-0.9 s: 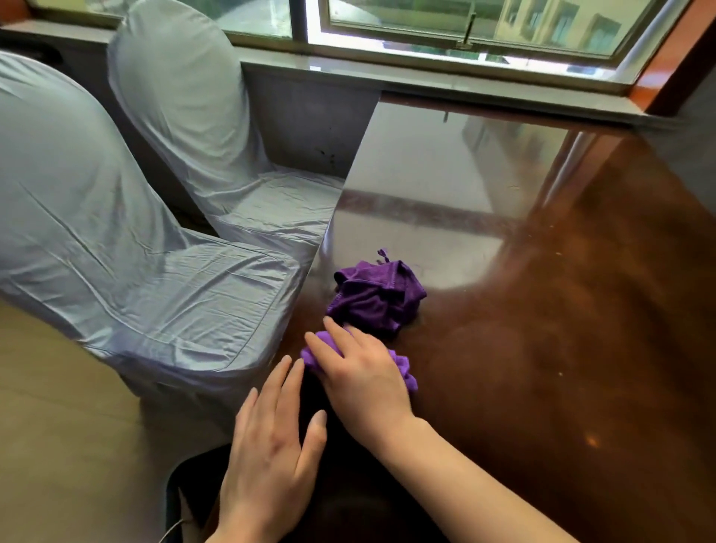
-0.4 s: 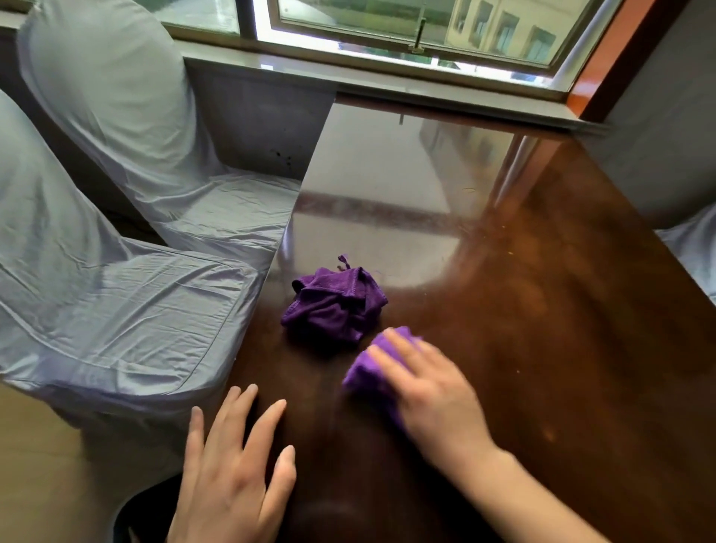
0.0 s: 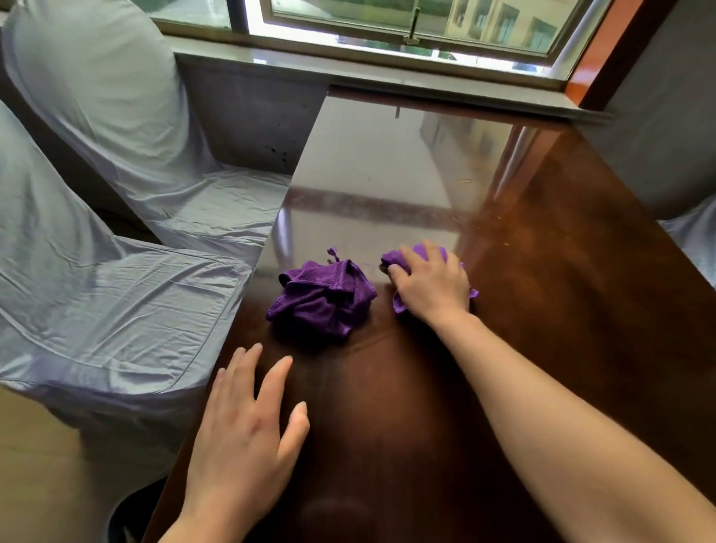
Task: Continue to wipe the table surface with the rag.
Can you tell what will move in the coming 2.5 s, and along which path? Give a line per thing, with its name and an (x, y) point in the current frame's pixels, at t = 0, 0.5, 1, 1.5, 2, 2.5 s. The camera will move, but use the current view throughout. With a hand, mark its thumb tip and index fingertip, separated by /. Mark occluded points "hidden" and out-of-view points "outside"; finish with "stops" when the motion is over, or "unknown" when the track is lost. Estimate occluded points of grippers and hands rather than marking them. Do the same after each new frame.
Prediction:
light purple rag: (425, 278) (432, 370) (423, 375) (371, 376) (295, 268) (299, 340)
dark purple crumpled cloth: (322, 298) (338, 285) (356, 280) stops
left hand: (299, 408)/(283, 361) (350, 313)/(331, 265) (322, 331)/(297, 275) (267, 363)/(241, 312) (259, 367)/(237, 314) (251, 376)/(244, 336)
right hand: (394, 270)/(402, 251) (415, 394)/(398, 357) (399, 400)/(383, 363) (345, 389)/(329, 360) (294, 257)/(291, 245) (277, 359)/(275, 339)

